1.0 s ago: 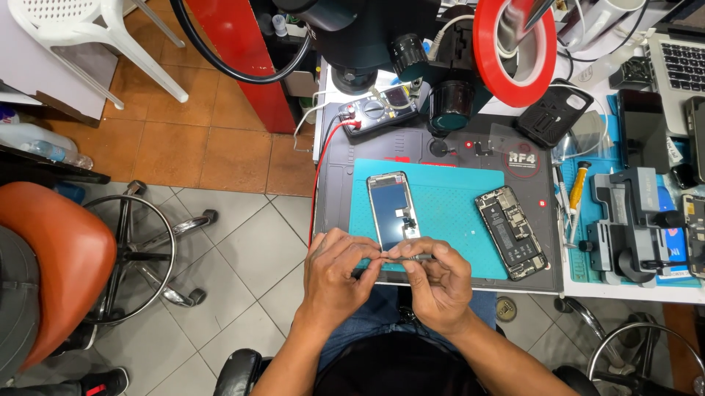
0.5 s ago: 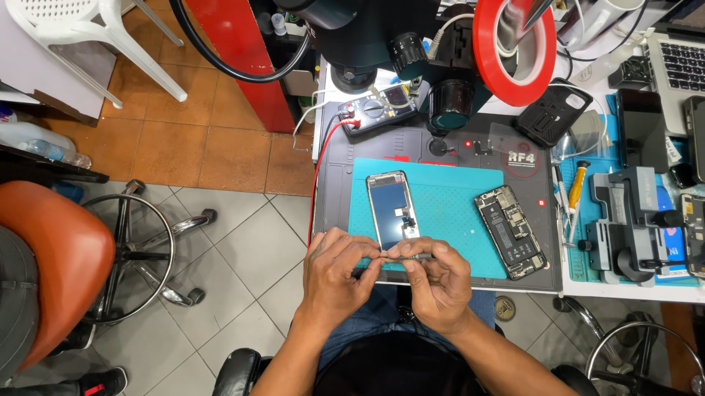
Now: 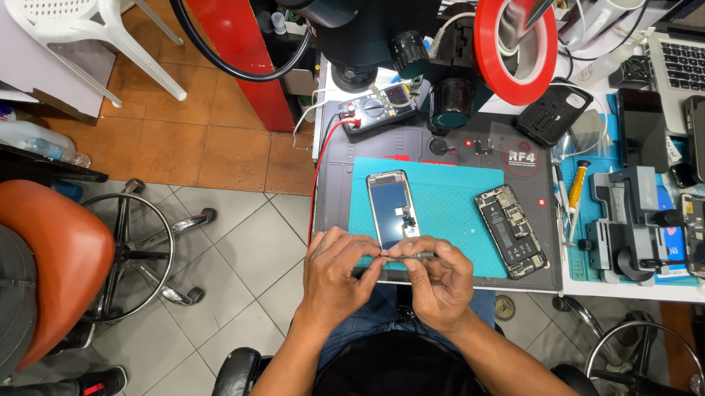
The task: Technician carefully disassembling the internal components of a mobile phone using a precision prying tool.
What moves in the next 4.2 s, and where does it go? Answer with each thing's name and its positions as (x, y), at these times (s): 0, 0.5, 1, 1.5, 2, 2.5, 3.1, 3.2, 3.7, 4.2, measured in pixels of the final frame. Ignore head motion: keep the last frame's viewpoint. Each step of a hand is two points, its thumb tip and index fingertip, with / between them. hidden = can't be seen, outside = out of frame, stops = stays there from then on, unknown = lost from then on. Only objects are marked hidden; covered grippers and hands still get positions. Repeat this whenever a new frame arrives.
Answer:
thin metal precision prying tool: (415, 256) (413, 246) (410, 245) (410, 246) (406, 248) hidden hidden hidden hidden (400, 247)
right hand: (412, 264)/(437, 246) (410, 254)/(427, 230) (407, 254)/(418, 230) (408, 254)/(422, 232) (406, 254)/(416, 234) (382, 253)/(384, 232) (383, 251)/(380, 241) (385, 249)/(384, 244) (379, 252)/(383, 249) (391, 250)/(400, 239)

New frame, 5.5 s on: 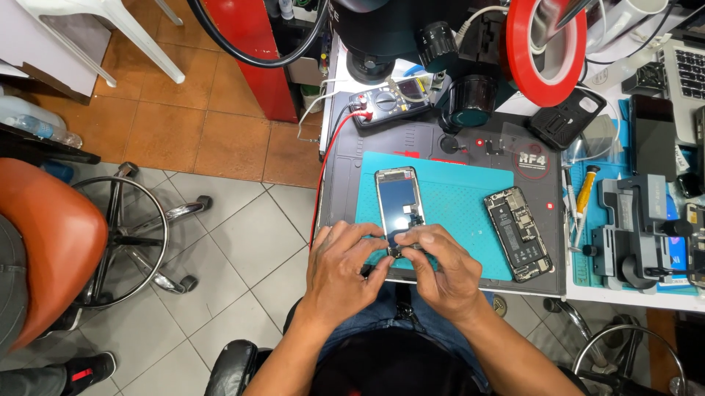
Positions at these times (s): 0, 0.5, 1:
thin metal precision prying tool: (413, 246) (426, 247) (440, 247)
right hand: (403, 248)/(414, 232) (391, 250)/(394, 243) (440, 252)/(481, 239)

